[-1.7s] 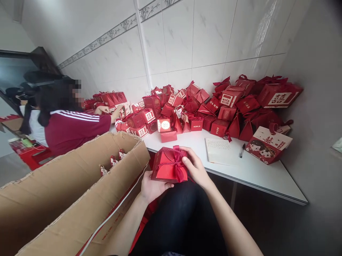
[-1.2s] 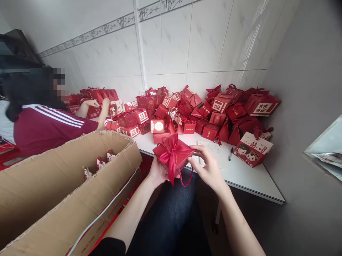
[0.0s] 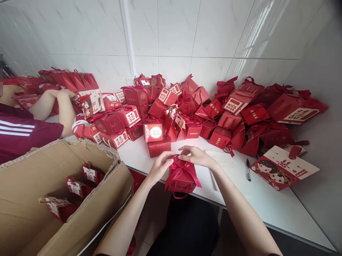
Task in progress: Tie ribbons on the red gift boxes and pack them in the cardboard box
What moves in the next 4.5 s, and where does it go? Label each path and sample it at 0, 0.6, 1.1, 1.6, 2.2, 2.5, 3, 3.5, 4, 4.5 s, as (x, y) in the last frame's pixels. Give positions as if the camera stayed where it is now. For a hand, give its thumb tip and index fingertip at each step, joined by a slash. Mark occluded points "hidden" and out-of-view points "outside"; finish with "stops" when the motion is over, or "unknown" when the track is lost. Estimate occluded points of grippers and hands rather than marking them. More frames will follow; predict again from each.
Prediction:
red gift box with ribbon and cord handle: (181, 176) (182, 175) (183, 175) (183, 175) (183, 175) (183, 175) (182, 175) (184, 177) (189, 179) (186, 175)
left hand: (173, 158)/(175, 154) (176, 153)/(179, 149) (177, 161)/(172, 168) (176, 158)/(174, 163) (171, 160)/(172, 164) (172, 161)/(172, 163) (174, 172)/(169, 181) (140, 155)/(140, 156) (189, 120)/(200, 121) (181, 156)/(181, 152)
right hand: (179, 156)/(179, 152) (188, 149)/(186, 152) (190, 158)/(197, 169) (196, 166)/(197, 174) (196, 168)/(198, 176) (197, 167)/(199, 176) (195, 179)/(203, 195) (247, 161)/(249, 172) (228, 108)/(202, 116) (201, 161)/(207, 165)

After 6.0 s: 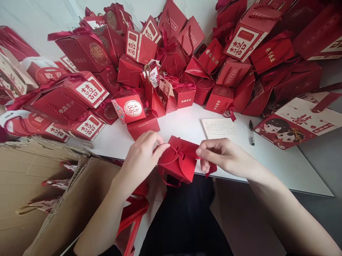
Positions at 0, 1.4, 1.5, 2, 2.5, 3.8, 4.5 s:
red gift box with ribbon and cord handle: (179, 160) (181, 157) (181, 156) (180, 163) (178, 162) (183, 162) (183, 166)
left hand: (169, 147)/(164, 146) (165, 153)/(154, 161) (165, 152)/(155, 161) (166, 151)/(160, 158) (165, 154)/(157, 161) (168, 145)/(173, 145) (170, 156)/(160, 165)
right hand: (194, 152)/(203, 165) (202, 149)/(210, 159) (202, 149)/(203, 157) (190, 141)/(185, 145) (205, 151)/(206, 159) (202, 152)/(208, 166) (200, 160)/(204, 165)

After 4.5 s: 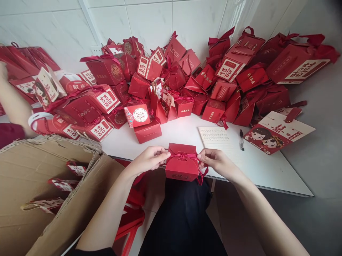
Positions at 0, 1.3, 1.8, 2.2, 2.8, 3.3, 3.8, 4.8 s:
left hand: (172, 153)/(163, 161) (172, 166)/(165, 172) (171, 159)/(166, 167) (170, 165)/(161, 165) (164, 168)/(159, 165) (163, 164)/(166, 157) (168, 159)/(163, 166) (166, 160)/(156, 166)

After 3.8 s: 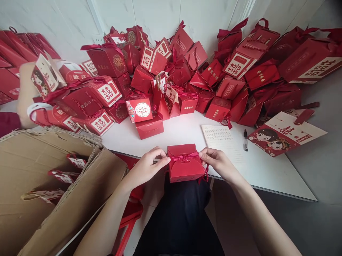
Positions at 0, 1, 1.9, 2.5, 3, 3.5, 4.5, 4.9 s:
red gift box with ribbon and cord handle: (185, 163) (184, 163) (180, 162) (179, 162) (179, 161) (181, 162) (178, 159) (179, 158)
left hand: (170, 157)/(164, 163) (167, 157)/(158, 163) (163, 148)/(167, 150) (171, 149)/(175, 153) (180, 138)/(182, 140) (171, 138)/(167, 141) (161, 154)/(158, 158) (166, 155)/(158, 162)
right hand: (197, 153)/(202, 162) (199, 154)/(204, 164) (180, 146)/(175, 146) (179, 145)/(178, 139) (179, 146)/(182, 142) (184, 141)/(187, 142) (199, 150)/(197, 153) (196, 145)/(199, 156)

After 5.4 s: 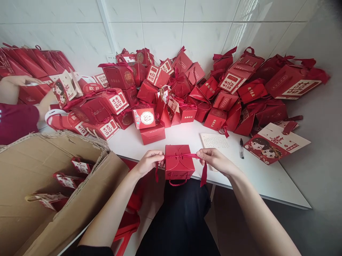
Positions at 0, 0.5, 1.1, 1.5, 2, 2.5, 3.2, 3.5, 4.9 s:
left hand: (165, 157)/(158, 163) (169, 155)/(167, 159) (175, 150)/(173, 153) (174, 141)/(178, 141) (177, 156)/(177, 155) (181, 152)/(182, 154) (176, 146)/(180, 154) (173, 146)/(176, 154) (179, 154)/(179, 146)
right hand: (196, 152)/(202, 162) (180, 148)/(175, 148) (176, 152)/(173, 152) (177, 152)/(181, 148) (179, 150)/(181, 150) (182, 149)/(182, 150) (185, 155)/(182, 156) (189, 153)/(185, 156) (196, 155)/(191, 154)

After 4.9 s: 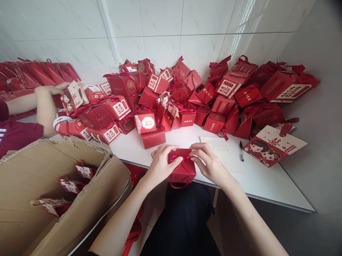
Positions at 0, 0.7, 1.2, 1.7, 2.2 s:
left hand: (179, 157)/(179, 150) (173, 155)/(167, 163) (171, 156)/(166, 164) stops
right hand: (195, 158)/(191, 157) (185, 154)/(192, 165) (190, 159)/(196, 166) (193, 159)/(198, 164) (201, 149)/(203, 156)

